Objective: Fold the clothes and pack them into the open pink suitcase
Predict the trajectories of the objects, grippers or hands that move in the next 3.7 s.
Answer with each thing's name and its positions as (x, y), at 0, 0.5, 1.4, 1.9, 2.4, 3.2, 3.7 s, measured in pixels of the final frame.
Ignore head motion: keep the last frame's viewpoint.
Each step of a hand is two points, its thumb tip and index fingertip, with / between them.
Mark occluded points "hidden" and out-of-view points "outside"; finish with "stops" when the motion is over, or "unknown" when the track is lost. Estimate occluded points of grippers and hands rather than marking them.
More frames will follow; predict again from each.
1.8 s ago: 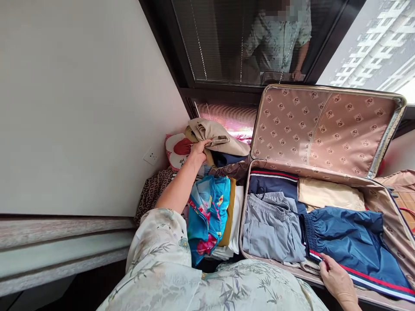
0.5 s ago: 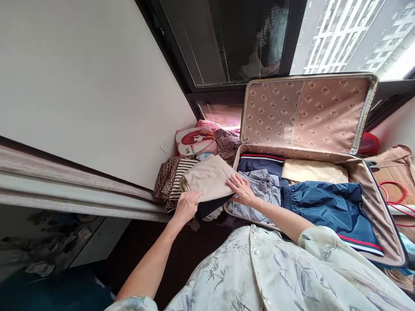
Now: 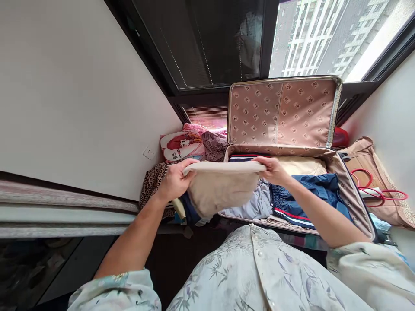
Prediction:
beige folded trousers: (222, 186) (266, 190) (247, 168) stops
navy folded shorts: (191, 210) (191, 210) (191, 210) (191, 210) (194, 159) (226, 160) (322, 147)
left hand: (200, 170)/(202, 168) (246, 180)/(245, 180) (240, 185)/(244, 166) (238, 183)/(242, 166) (206, 212)/(210, 195) (187, 170)/(189, 167) (277, 157)/(279, 156)
right hand: (256, 172)/(247, 166) (289, 193)/(288, 193) (247, 173)/(247, 164) (246, 172)/(247, 165) (237, 189)/(226, 180) (236, 170)/(232, 165) (333, 160)/(325, 155)

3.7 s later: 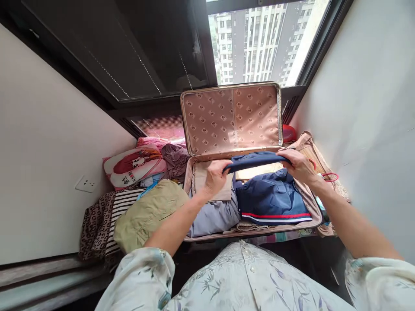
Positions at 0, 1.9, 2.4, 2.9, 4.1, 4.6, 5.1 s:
navy folded shorts: (255, 161) (273, 174) stops
khaki folded shorts: (149, 216) (149, 221) (139, 214) (191, 201) (240, 174) stops
turquoise floral garment: (149, 187) (149, 187) (149, 187) (149, 187) (149, 187) (149, 187) (161, 211)
left hand: (231, 168)/(234, 166) (138, 234)/(134, 237) (127, 210)/(128, 200) (169, 200)/(178, 192) (237, 198)/(234, 185) (231, 208)/(230, 195) (142, 215)/(141, 217)
right hand: (279, 162)/(273, 158) (173, 209)/(182, 204) (172, 204)/(177, 199) unknown

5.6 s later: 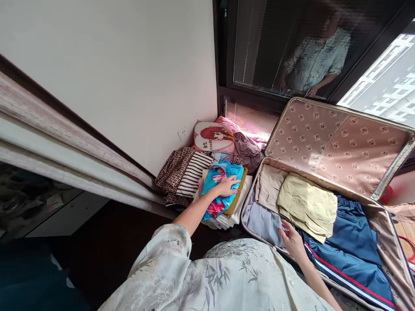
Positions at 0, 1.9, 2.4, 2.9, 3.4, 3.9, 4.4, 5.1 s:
turquoise floral garment: (222, 186) (305, 228) (298, 216) (285, 229) (278, 227) stops
mustard folded garment: (237, 192) (237, 192) (237, 192) (237, 192) (234, 186) (229, 181) (252, 182) (274, 185)
left hand: (238, 188)/(239, 179) (286, 230)/(287, 220) (278, 205)/(279, 205) (264, 212)/(265, 204) (248, 200)/(247, 195) (231, 191)/(232, 182) (239, 176)/(243, 162) (256, 197)/(257, 183)

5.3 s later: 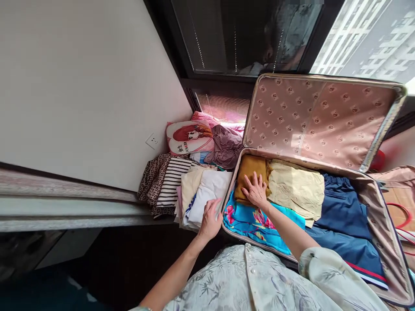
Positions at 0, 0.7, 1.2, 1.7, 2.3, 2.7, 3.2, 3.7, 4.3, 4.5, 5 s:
plain white garment: (210, 194) (212, 195) (212, 197) (212, 198) (199, 205) (241, 224) (328, 220) (345, 235) (329, 246) stops
left hand: (219, 213)/(223, 199) (208, 208)/(204, 199) (202, 211)/(199, 203) (201, 210)/(202, 208) (188, 202)/(192, 187) (217, 208)/(229, 196) (294, 208)/(305, 202) (301, 241)/(314, 244) (289, 246)/(299, 237) (294, 247)/(301, 236) (238, 199)/(240, 192)
right hand: (244, 188)/(246, 176) (246, 194)/(247, 186) (251, 209)/(250, 201) (251, 213)/(250, 205) (250, 216)/(250, 208) (275, 209)/(256, 209) (350, 236)/(350, 220) (361, 242)/(360, 234) (355, 267)/(357, 253) (341, 255)/(351, 235) (331, 248)/(337, 232)

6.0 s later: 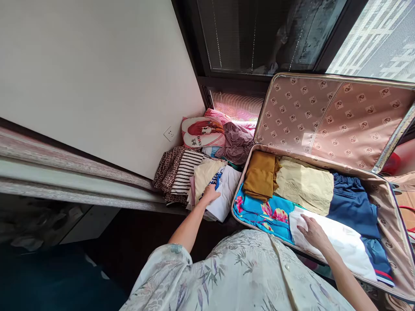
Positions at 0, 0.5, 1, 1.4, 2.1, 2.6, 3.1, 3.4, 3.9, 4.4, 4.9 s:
white garment with blue trim: (223, 192) (213, 193) (265, 203) (282, 211) (303, 191) (295, 190) stops
white shirt with blue Chinese characters: (217, 180) (217, 180) (217, 180) (217, 180) (217, 180) (217, 180) (214, 190) (217, 190) (217, 190) (265, 189) (274, 203)
left hand: (222, 193)/(220, 188) (209, 191)/(213, 182) (249, 204)/(254, 201) (272, 202)/(274, 201) (286, 178)/(288, 167) (287, 199)/(288, 186) (236, 180)/(233, 174) (215, 193)/(210, 184) (217, 187)/(216, 184) (263, 194)/(265, 193) (253, 188)/(252, 186)
right hand: (299, 223)/(299, 216) (280, 214)/(280, 206) (285, 199)/(282, 194) (304, 218)/(301, 211) (324, 206)/(333, 199) (295, 204)/(299, 194) (297, 203)/(302, 194) (298, 203)/(303, 194) (301, 204)/(306, 197) (269, 208)/(263, 202) (286, 215)/(287, 212)

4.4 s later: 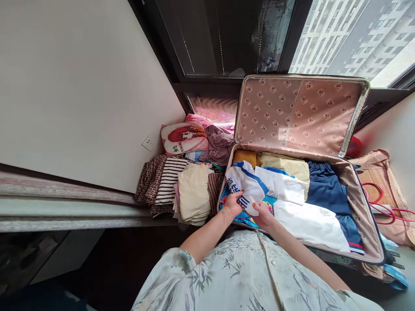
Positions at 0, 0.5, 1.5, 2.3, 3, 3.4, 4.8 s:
white shirt with blue Chinese characters: (245, 186) (256, 198) (326, 201) (316, 203) (332, 207) (324, 205) (324, 205)
left hand: (246, 191)/(247, 189) (237, 186)/(237, 185) (305, 201)/(304, 195) (303, 216)/(307, 200) (191, 201)/(182, 197) (204, 196)/(203, 188) (219, 185)/(223, 180)
right hand: (251, 204)/(246, 198) (269, 208)/(271, 205) (348, 207)/(347, 195) (320, 204)/(326, 194) (299, 199)/(302, 190) (267, 201)/(266, 193) (270, 221)/(271, 213)

